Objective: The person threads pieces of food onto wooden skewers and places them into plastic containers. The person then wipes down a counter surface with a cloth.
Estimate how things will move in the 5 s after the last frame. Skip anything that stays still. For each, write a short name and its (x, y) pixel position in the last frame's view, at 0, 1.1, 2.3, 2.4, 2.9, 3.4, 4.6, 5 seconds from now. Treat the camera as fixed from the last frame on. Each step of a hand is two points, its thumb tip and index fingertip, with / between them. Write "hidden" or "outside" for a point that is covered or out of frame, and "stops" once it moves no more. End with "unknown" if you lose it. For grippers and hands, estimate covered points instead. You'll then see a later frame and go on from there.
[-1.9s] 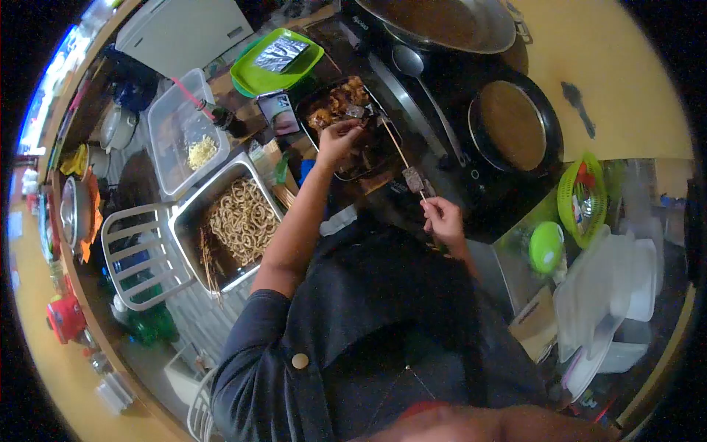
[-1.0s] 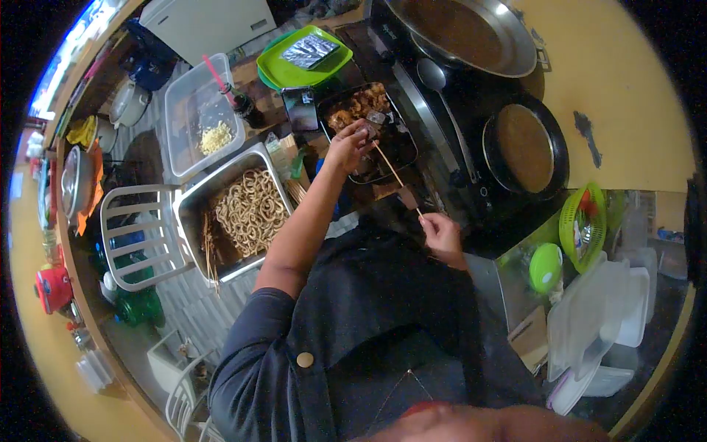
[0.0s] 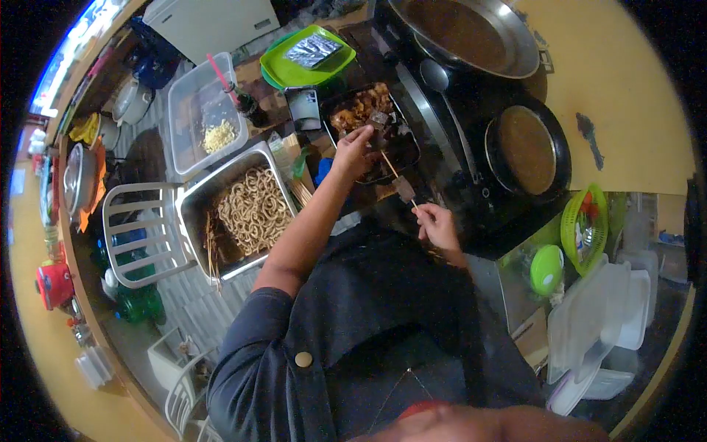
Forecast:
wooden skewer with dark food cubes: (399, 180) (401, 182) (418, 164) (418, 164) (409, 167) (401, 171) stops
dark brown food cube: (373, 138) (394, 167) (414, 150) (414, 150) (404, 155) (394, 158) stops
dark brown food cube: hidden hidden (382, 114) (382, 114) (377, 114) (370, 119) (380, 130) (379, 134)
left hand: (371, 131)/(373, 127) (408, 178)/(401, 171) (377, 131)/(388, 111) (376, 132)/(388, 107) (378, 107)/(376, 102) (368, 112)/(368, 107) (382, 125)/(379, 120) (376, 122)/(379, 126)
right hand: (418, 212)/(414, 211) (407, 191)/(404, 192) (430, 202)/(427, 201) (430, 202)/(427, 200) (427, 207)/(423, 207) (421, 208)/(418, 209) (418, 207)/(413, 208) (416, 205)/(413, 206)

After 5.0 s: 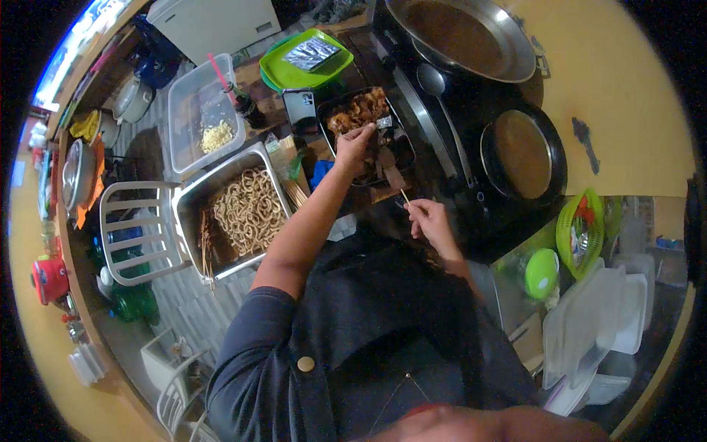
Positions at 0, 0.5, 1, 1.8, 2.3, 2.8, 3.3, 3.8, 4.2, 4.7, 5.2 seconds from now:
wooden skewer with dark food cubes: (392, 172) (393, 171) (542, 283) (572, 327) (566, 315) (528, 342) (388, 302) (140, 241) (299, 301) (436, 339) (452, 349)
large clear plastic container: (578, 323) (578, 323) (578, 323) (578, 323) (583, 314) (603, 312) (416, 214) (153, 167) (315, 227) (455, 287) (473, 297)
dark brown food cube: (387, 159) (388, 158) (551, 273) (572, 318) (566, 308) (504, 309) (366, 296) (122, 251) (272, 300) (422, 334) (444, 346)
dark brown food cube: (374, 137) (380, 139) (562, 260) (571, 303) (566, 292) (492, 298) (331, 292) (102, 266) (243, 303) (408, 329) (433, 342)
left hand: (372, 125)/(374, 129) (362, 128)/(368, 131) (382, 153)/(389, 131) (421, 176)/(424, 160) (434, 189)/(436, 170) (436, 201)/(437, 179) (288, 226)/(285, 204) (153, 243)/(143, 233) (202, 226)/(186, 203) (397, 259)/(400, 221) (410, 294)/(417, 251)
right hand: (410, 208)/(407, 208) (408, 209)/(408, 208) (516, 318)/(515, 313) (571, 356)/(573, 353) (583, 368)/(583, 368) (604, 382)/(608, 369) (541, 295)/(537, 274) (241, 158)/(229, 142) (427, 290)/(434, 273) (508, 349)/(510, 341) (527, 357)/(527, 348)

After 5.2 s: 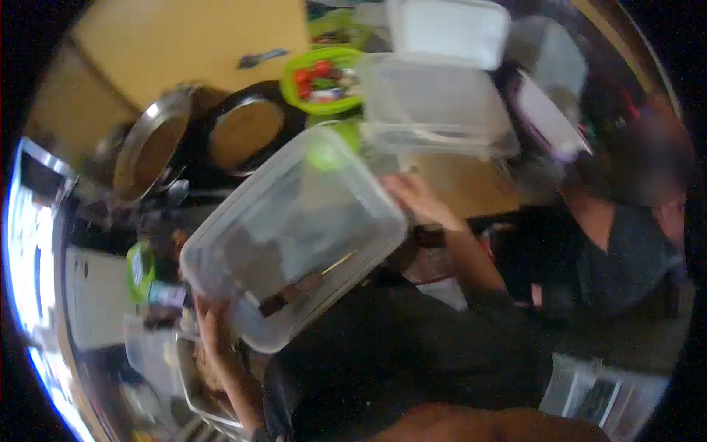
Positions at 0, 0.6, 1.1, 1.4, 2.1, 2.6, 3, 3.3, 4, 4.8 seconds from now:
wooden skewer with dark food cubes: (305, 286) (295, 293) (305, 286) (302, 290) (257, 414) outside outside outside stops
large clear plastic container: (294, 238) (282, 247) (290, 242) (288, 245) (231, 384) outside outside outside stops
clear plastic lid: (435, 102) (438, 92) (450, 78) (443, 67) (150, 202) (126, 434) (137, 398) (148, 376) (152, 360) (145, 372)
dark brown food cube: (289, 295) (282, 303) (288, 297) (286, 300) (255, 420) outside outside outside stops
dark brown food cube: (272, 305) (264, 315) (270, 309) (268, 312) (252, 431) outside outside outside stops
left hand: (226, 303)/(208, 282) (227, 308)/(204, 290) (226, 306)/(201, 280) (225, 312)/(201, 287) (230, 434)/(199, 421) outside outside outside outside outside
right hand: (390, 187)/(389, 181) (477, 110)/(476, 95) (514, 79)/(514, 52) (534, 70)/(539, 47) (222, 145)/(189, 78) outside (142, 419)/(134, 417) (148, 401)/(140, 396) (149, 388)/(137, 376) (177, 379)/(160, 380)

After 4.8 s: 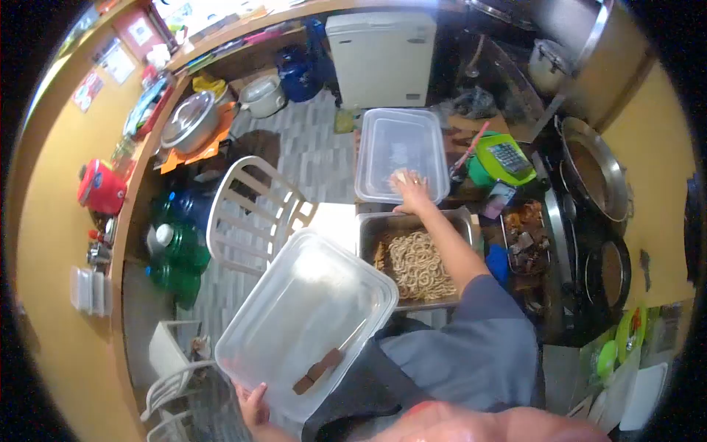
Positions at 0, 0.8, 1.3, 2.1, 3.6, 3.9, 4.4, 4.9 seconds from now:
wooden skewer with dark food cubes: (331, 358) (333, 359) (337, 361) (333, 361) hidden hidden (380, 153) (409, 149)
large clear plastic container: (307, 323) (311, 322) (313, 325) (310, 324) (441, 56) (446, 70) (398, 130) (397, 131)
clear plastic lid: (401, 155) (407, 144) (404, 153) (406, 151) (410, 170) stops
left hand: (265, 389)/(240, 365) (271, 384)/(237, 356) (272, 387)/(239, 359) (270, 389)/(237, 361) (239, 335)/(230, 309) (298, 351)/(281, 339) (318, 350)/(297, 344) (325, 309)/(303, 301)
right hand: (402, 207)/(393, 177) (405, 175)/(394, 160) (400, 200)/(393, 179) (404, 196)/(396, 181) (523, 53)/(521, 47) (498, 71)/(501, 70) (450, 121)/(451, 118) (482, 136)/(474, 135)

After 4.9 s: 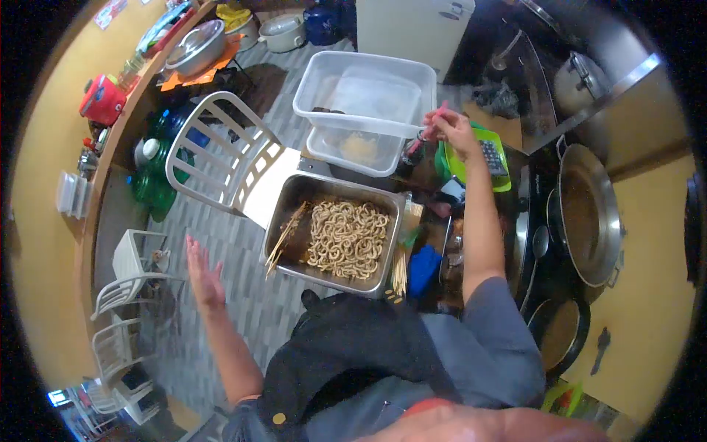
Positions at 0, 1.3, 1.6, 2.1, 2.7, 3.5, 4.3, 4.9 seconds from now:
bare wooden skewer: hidden hidden hidden hidden hidden (465, 339) (466, 323) (462, 321)
pink drinking straw: (435, 119) (425, 133) stops
left hand: (192, 250)/(189, 237) (254, 240)/(246, 225) (341, 250)/(338, 235) (376, 248)/(380, 237) (389, 259)/(392, 248) (456, 281)/(463, 276) (467, 270)/(472, 260) (465, 268)/(467, 260)
right hand: (433, 118)/(426, 115) (434, 132)/(437, 119) (486, 195)/(493, 183) (438, 313)/(441, 312) (404, 262)/(407, 264) (459, 372)/(461, 369) (462, 361)/(466, 349) (458, 357)/(462, 345)

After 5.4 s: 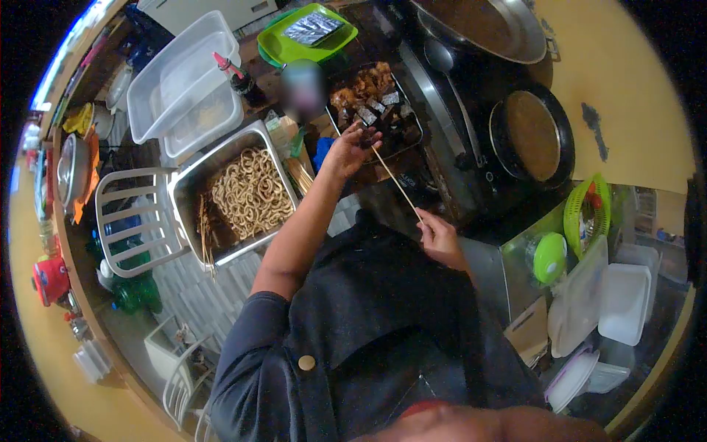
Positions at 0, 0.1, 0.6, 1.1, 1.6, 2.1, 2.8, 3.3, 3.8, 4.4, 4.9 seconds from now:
bare wooden skewer: (397, 182) (397, 182) (395, 183) (404, 187) (418, 184) (421, 169) (396, 171) (394, 170) (395, 171) (394, 178) (388, 181)
dark brown food cube: hidden hidden hidden hidden (370, 109) (366, 108) (353, 122) (359, 124) (365, 128) (370, 142) (361, 137)
left hand: (361, 129)/(363, 121) (360, 129)/(363, 120) (360, 131)/(360, 123) (371, 147)/(367, 133) (375, 130)/(367, 103) (379, 118)/(363, 95) (349, 122)/(352, 110) (353, 125)/(357, 114) (362, 127)/(365, 117) (369, 137)/(369, 127) (362, 123)/(366, 128)
right hand: (425, 223)/(420, 207) (424, 223)/(419, 207) (423, 222)/(418, 207) (429, 225)/(424, 210) (440, 228)/(435, 213) (437, 221)/(435, 206) (427, 216)/(422, 200) (425, 216)/(419, 198) (425, 215)/(418, 197) (414, 211)/(408, 196) (406, 219)/(404, 213)

